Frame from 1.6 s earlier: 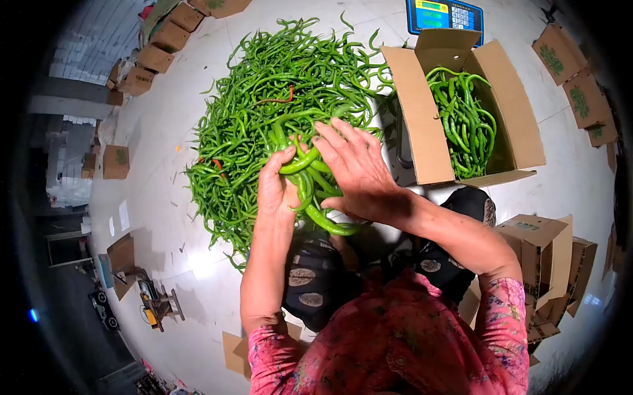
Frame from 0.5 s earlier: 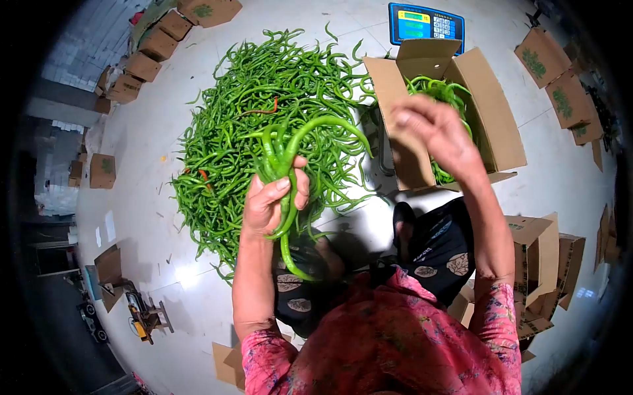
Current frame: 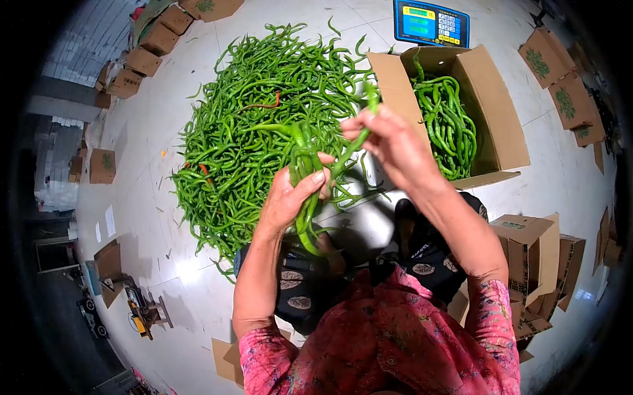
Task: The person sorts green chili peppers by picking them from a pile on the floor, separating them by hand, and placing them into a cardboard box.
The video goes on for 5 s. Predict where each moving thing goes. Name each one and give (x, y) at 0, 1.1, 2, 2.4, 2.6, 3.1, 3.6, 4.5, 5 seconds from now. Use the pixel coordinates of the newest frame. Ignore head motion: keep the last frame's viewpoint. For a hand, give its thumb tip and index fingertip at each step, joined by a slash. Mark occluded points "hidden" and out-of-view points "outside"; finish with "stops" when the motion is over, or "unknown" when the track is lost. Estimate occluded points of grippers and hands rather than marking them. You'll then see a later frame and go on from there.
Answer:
bunch of green chili peppers: (309, 173) (332, 169) (321, 163) (325, 164) (343, 129) (336, 140) (320, 176) (346, 133) (403, 91)
long green chili pepper: hidden hidden (338, 230) (341, 229) (337, 221) (329, 211) (291, 206) (229, 196) hidden
left hand: (324, 175)/(331, 163) (337, 192)/(332, 173) (299, 169)/(318, 178) (311, 167)/(327, 175) (303, 167)/(321, 166) (301, 155)/(324, 157) (286, 145)/(295, 134) (203, 162)/(211, 152) (240, 222)/(239, 212)
right hand: (364, 113)/(355, 118) (332, 153)/(342, 145) (341, 150)/(340, 147) (332, 168)/(328, 168) (361, 106)/(360, 109) (322, 131)/(325, 124) (311, 185)/(314, 175) (344, 130)/(340, 123) (398, 82)/(395, 71)

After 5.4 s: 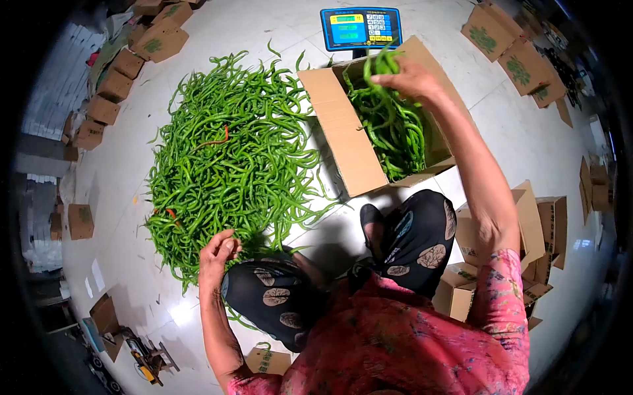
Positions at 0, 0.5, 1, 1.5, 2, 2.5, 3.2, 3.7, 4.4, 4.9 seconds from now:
bunch of green chili peppers: (382, 89) (381, 104) hidden hidden hidden hidden hidden hidden hidden hidden
left hand: (230, 241)/(232, 234) (234, 224)/(237, 218) (328, 90)/(329, 85) (377, 84)/(364, 56) (351, 125)/(345, 123) (345, 128)/(335, 121) (341, 121)/(333, 117) (299, 163)/(298, 164) (256, 282)/(255, 279) (216, 264)/(208, 256)
right hand: (373, 78)/(385, 67) (389, 123)/(402, 117) (410, 115)/(415, 99) (405, 133)/(394, 100) (444, 100)/(454, 89) (452, 106)/(447, 107) (449, 109)/(453, 99) (410, 134)/(406, 119) (360, 179)/(342, 162) (314, 252)/(300, 241)

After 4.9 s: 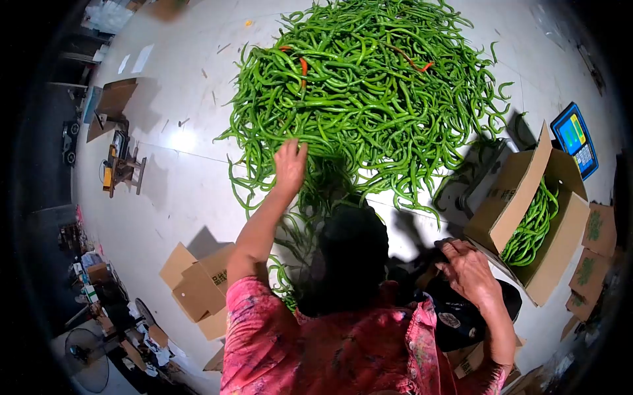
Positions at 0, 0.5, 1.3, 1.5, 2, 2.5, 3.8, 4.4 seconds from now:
bunch of green chili peppers: hidden hidden (323, 110) (326, 103) (321, 76) (428, 104) hidden hidden
left hand: (301, 157)/(303, 144) (286, 146)/(288, 138) (310, 112)/(321, 100) (314, 108)/(321, 98) (324, 77)/(328, 68) (430, 94)/(438, 87) (329, 134)/(345, 114) (328, 148)/(353, 134)
right hand: (446, 269)/(444, 248) (438, 266)/(436, 243) (434, 261)/(430, 235) (436, 261)/(430, 235) (437, 252)/(434, 232) (443, 257)/(441, 239) (452, 258)/(445, 238) (445, 252)/(439, 238)

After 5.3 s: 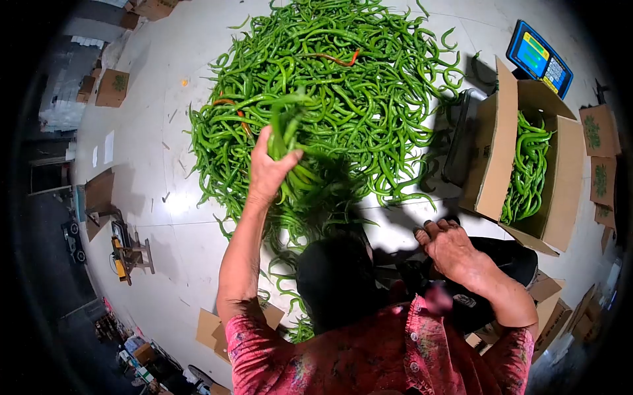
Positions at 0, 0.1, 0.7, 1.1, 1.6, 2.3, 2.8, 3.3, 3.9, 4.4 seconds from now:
bunch of green chili peppers: (289, 146) (282, 136) (319, 116) (359, 110) (345, 124) (385, 145) (384, 145) (398, 148) (409, 151) (399, 140)
left hand: (299, 152)/(284, 126) (296, 143)/(285, 121) (365, 106)/(336, 87) (470, 138)/(427, 95) (385, 111)/(359, 96) (451, 163)/(436, 123) (449, 153)/(410, 110) (436, 149)/(403, 110) (423, 133)/(430, 136) (444, 155)/(440, 126)
right hand: (435, 249)/(423, 233) (438, 253)/(423, 230) (439, 213)/(442, 200) (471, 191)/(465, 179) (554, 243)/(535, 244) (496, 182)/(489, 173) (479, 213)/(470, 165) (500, 169)/(489, 160) (506, 184)/(493, 168) (454, 225)/(439, 178)

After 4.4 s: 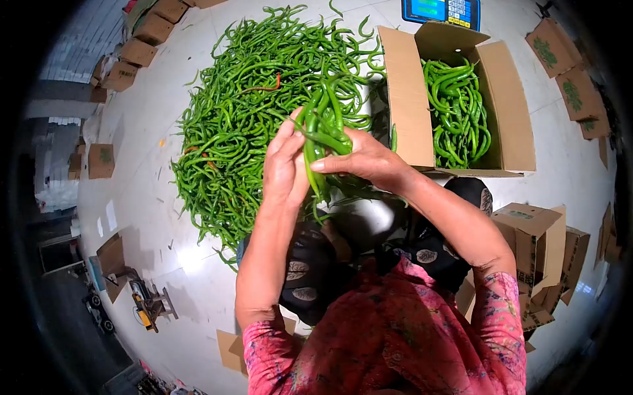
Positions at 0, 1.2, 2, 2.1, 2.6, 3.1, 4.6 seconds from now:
bunch of green chili peppers: (324, 133) (344, 112) (441, 110) (440, 110) (440, 110) (440, 110) hidden
left hand: (301, 127)/(304, 109) (371, 154)/(321, 96) (487, 96)/(465, 86) (459, 120)/(442, 107) (433, 144)/(433, 138) (414, 144)/(419, 131) (284, 221)/(280, 212)
right hand: (320, 173)/(308, 145) (340, 129)/(326, 111) (550, 204)/(570, 184) (544, 191)/(558, 169) (448, 244)/(434, 212) (442, 217)/(431, 183) (400, 217)/(387, 199)

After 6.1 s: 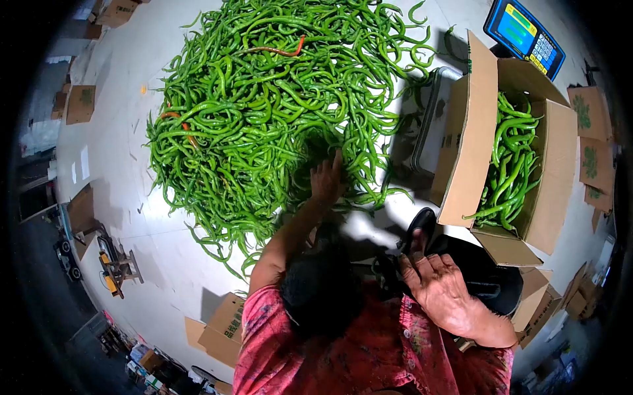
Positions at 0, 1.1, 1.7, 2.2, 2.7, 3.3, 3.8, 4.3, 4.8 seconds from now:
bunch of green chili peppers: (321, 158) (235, 175) (339, 271) (410, 239) (405, 230) (427, 206) (449, 215) (437, 218) (446, 224)
curved green chili pepper: hidden hidden hidden hidden (380, 259) (376, 243) (345, 205) (361, 178) (162, 203)
left hand: (343, 181)/(337, 150) (232, 201)/(218, 150) (332, 330)/(291, 183) (397, 284)/(390, 193) (386, 249)/(384, 205) (384, 258)/(388, 191) (364, 245)/(372, 209) (337, 228)/(353, 206) (181, 218)/(185, 210)
right hand: (423, 285)/(410, 259) (410, 283)/(404, 269) (424, 307)/(403, 233) (471, 220)/(442, 180) (416, 283)/(399, 203) (434, 208)/(406, 182) (475, 205)/(432, 171) (471, 213)/(416, 166) (470, 235)/(430, 173)

